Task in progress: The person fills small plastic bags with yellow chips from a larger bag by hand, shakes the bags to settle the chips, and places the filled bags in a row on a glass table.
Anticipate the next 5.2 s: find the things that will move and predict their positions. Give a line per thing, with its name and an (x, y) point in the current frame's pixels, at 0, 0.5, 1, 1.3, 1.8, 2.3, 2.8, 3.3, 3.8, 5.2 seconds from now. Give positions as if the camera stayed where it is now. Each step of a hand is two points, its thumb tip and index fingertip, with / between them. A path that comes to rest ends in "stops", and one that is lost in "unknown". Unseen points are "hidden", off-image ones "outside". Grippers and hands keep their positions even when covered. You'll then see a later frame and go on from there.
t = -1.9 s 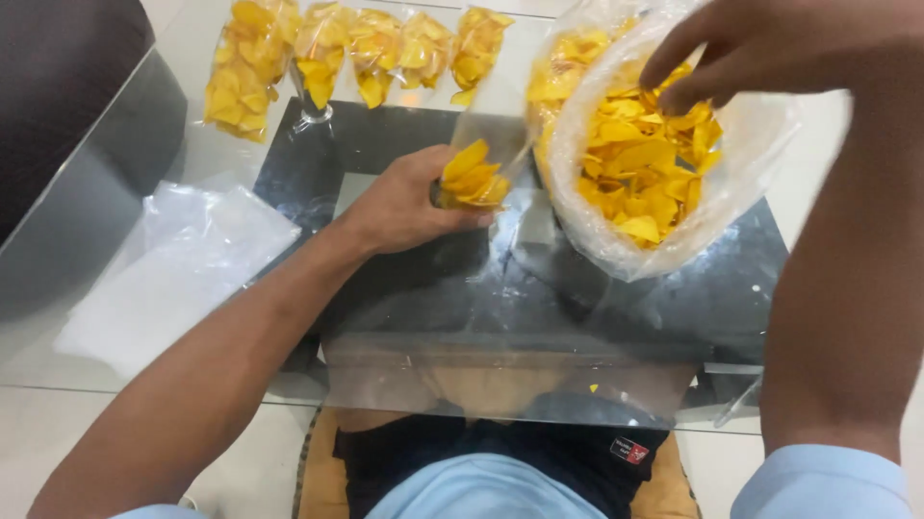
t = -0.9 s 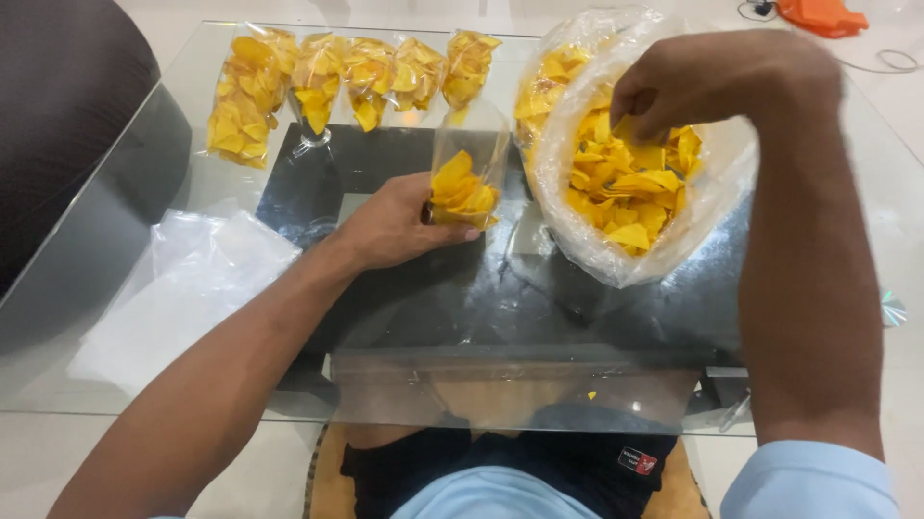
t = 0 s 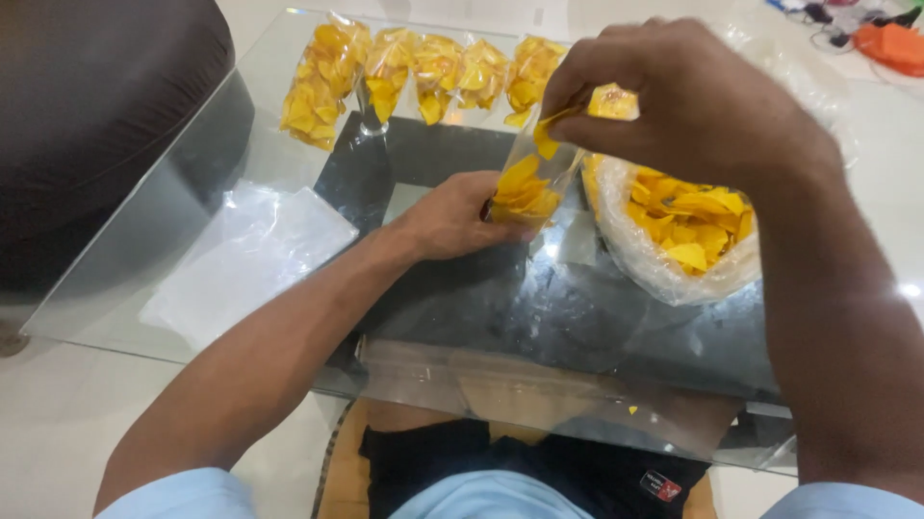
small clear plastic bag of chips: (528, 185) (529, 183) (528, 185) (533, 186) (537, 186) (534, 176) (506, 191) (502, 186) (505, 188) (504, 177)
yellow chip: (547, 137) (557, 109) (552, 132) (561, 159) (562, 158) hidden hidden hidden hidden hidden
left hand: (530, 233)/(525, 215) (533, 233)/(531, 211) (532, 233)/(531, 213) (536, 230)/(534, 215) (536, 227)/(527, 222) (531, 226)/(524, 221) (523, 171)/(529, 156) (512, 163)/(527, 131) (509, 164)/(527, 153) (534, 215)/(514, 149)
right hand: (559, 133)/(553, 113) (553, 120)/(549, 106) (564, 120)/(558, 116) (570, 150)/(564, 141) (568, 151)/(578, 144) (544, 146)/(549, 130) (523, 171)/(523, 158) (536, 173)/(533, 158) (534, 164)/(531, 156) (528, 164)/(531, 152)

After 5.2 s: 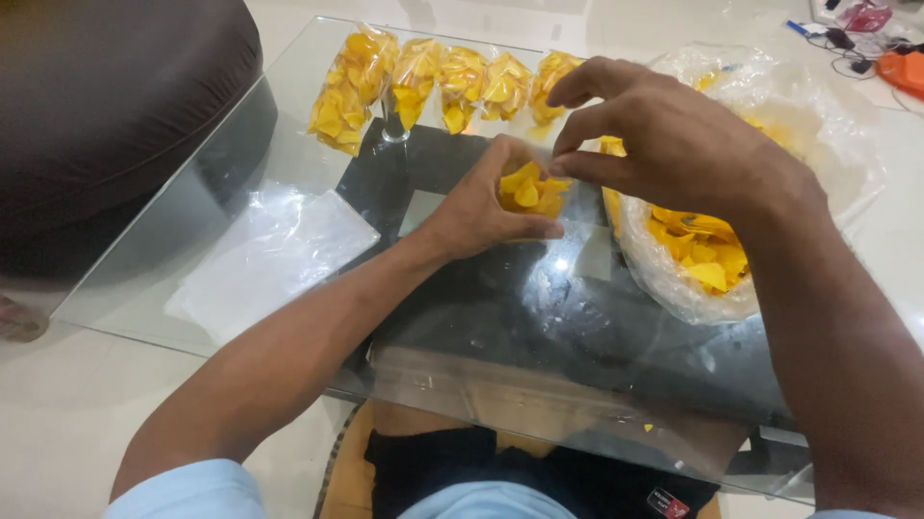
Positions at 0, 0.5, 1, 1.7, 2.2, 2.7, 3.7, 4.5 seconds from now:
yellow chip: hidden hidden hidden hidden hidden hidden (706, 129) (547, 149)
left hand: (559, 227)/(541, 160) (556, 225)/(554, 195) (551, 247)/(550, 211) (549, 248)/(552, 209) (551, 247)/(553, 209) (549, 248)/(553, 210) (555, 246)/(555, 217) (552, 244)/(556, 205)
right hand: (557, 176)/(560, 165) (567, 178)/(564, 174) (600, 144)/(572, 86) (674, 218)/(664, 184) (704, 195)/(695, 167) (721, 186)/(717, 153) (721, 116)/(729, 111) (570, 152)/(560, 132)

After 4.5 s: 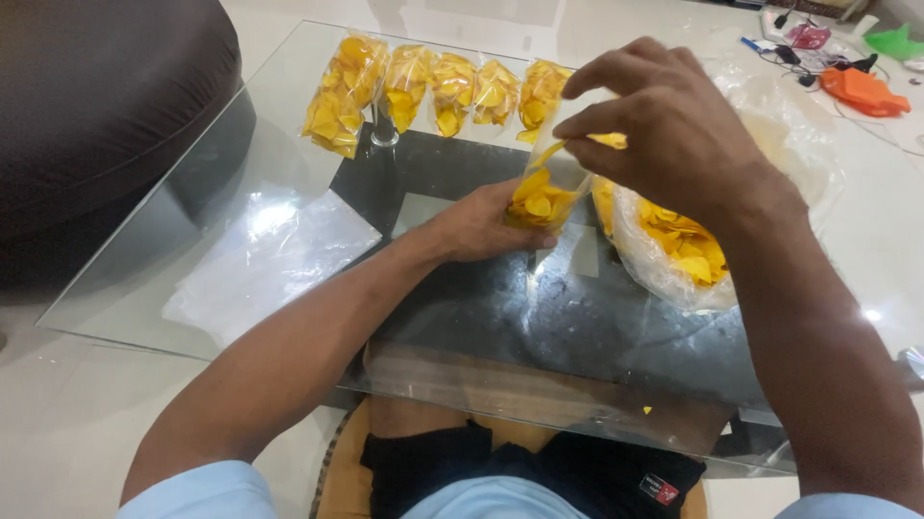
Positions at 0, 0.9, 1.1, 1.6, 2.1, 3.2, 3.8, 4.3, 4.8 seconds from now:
yellow chip: hidden hidden hidden hidden hidden hidden hidden (701, 106) (639, 146)
left hand: (553, 241)/(554, 204) (551, 246)/(557, 206) (551, 247)/(554, 207) (558, 249)/(565, 197) (566, 235)/(569, 191) (553, 239)/(551, 200) (554, 241)/(553, 204) stops
right hand: (572, 153)/(563, 134) (565, 178)/(547, 162) (554, 173)/(543, 162) (546, 182)/(545, 174) (577, 193)/(572, 184) (721, 222)/(698, 195) (705, 200)/(715, 196) (734, 107)/(706, 98) unknown

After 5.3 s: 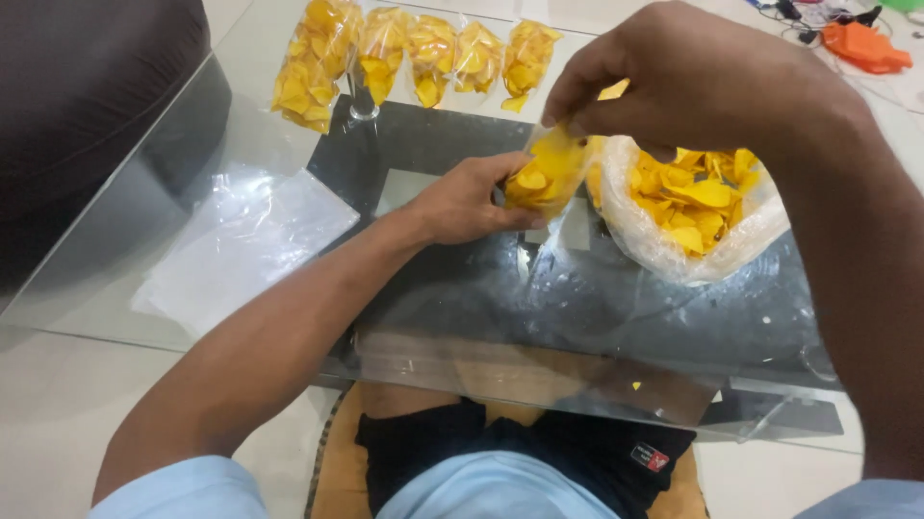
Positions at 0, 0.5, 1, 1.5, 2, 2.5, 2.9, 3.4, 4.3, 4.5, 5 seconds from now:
small clear plastic bag of chips: (546, 176) (538, 179) (539, 176) (532, 186) (533, 175) (527, 194) (527, 196) (536, 190) (537, 166) stops
yellow chip: (557, 153) (540, 172) (540, 173) (534, 182) hidden hidden hidden hidden hidden hidden hidden
left hand: (544, 220)/(548, 186) (543, 218)/(547, 183) (544, 215)/(549, 187) (545, 215)/(547, 190) (552, 202)/(550, 173) (547, 191)/(552, 175) (550, 192)/(565, 156) (539, 166)/(558, 169) (545, 207)/(540, 127) (546, 206)/(552, 159) (542, 214)/(551, 158)
right hand: (580, 119)/(559, 122) (565, 149)/(543, 157) (560, 146)/(545, 149) (545, 154)/(527, 153) (540, 144)/(529, 134) (536, 158)/(529, 155) (529, 171)/(523, 163) (536, 141)/(551, 153) (551, 134)/(571, 139) (557, 125)/(566, 137) (695, 169)/(698, 151)

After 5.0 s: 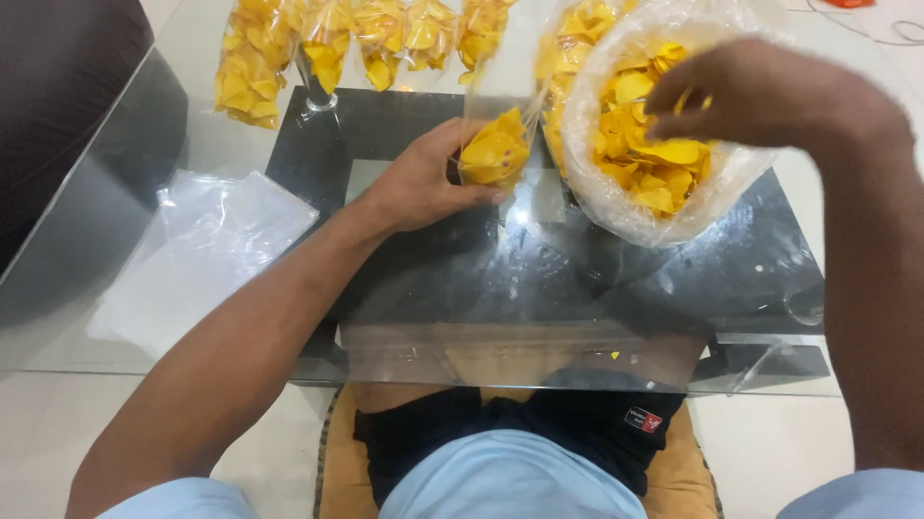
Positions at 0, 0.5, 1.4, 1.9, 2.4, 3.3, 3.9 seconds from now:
large yellow chip: hidden hidden (520, 98) (511, 86) (495, 41) (518, 141) (520, 154)
left hand: (503, 194)/(507, 135) (498, 192)/(496, 146) (491, 172)/(485, 99) (498, 35)/(470, 64) outside/(412, 10) (502, 69)/(479, 108) (516, 91)/(479, 117)
right hand: (654, 131)/(657, 112) (682, 120)/(686, 109) (544, 95)/(530, 83) (547, 107)/(517, 77) (540, 103)/(529, 84) (544, 105)/(534, 92) (540, 113)/(531, 103)

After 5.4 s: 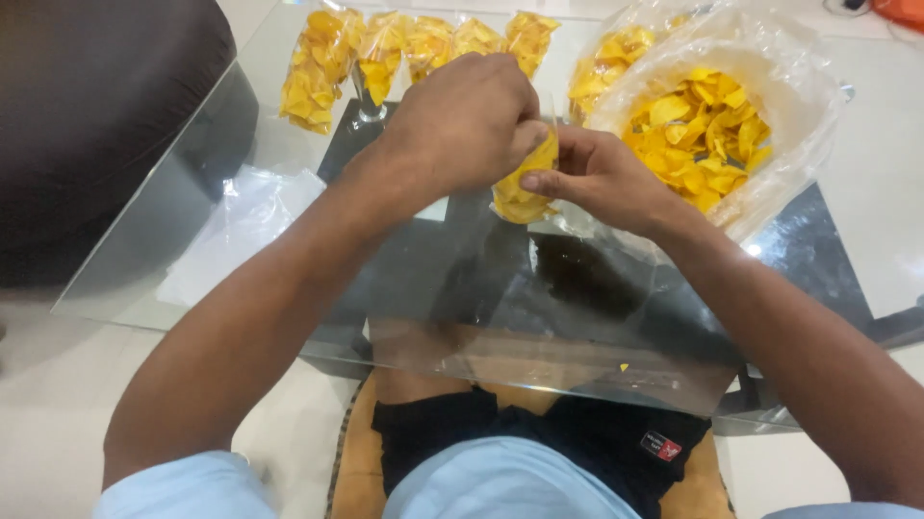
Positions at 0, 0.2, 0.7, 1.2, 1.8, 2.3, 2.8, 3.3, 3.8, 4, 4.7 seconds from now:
left hand: (535, 124)/(498, 151) (532, 125)/(504, 149) (536, 129)/(507, 152) (527, 156)/(525, 145) (533, 119)/(504, 137) (516, 130)/(504, 122) (512, 147)/(466, 166) (502, 159)/(467, 180) (509, 156)/(463, 168) (515, 158)/(472, 174) (528, 197)/(533, 99)
right hand: (527, 185)/(504, 163) (526, 194)/(503, 168) (521, 187)/(503, 167) (519, 179)/(512, 174) (522, 196)/(504, 164) (525, 203)/(510, 164) (528, 217)/(507, 165) (518, 223)/(516, 172) (517, 219)/(516, 173) (518, 219)/(514, 174) (516, 211)/(512, 167)

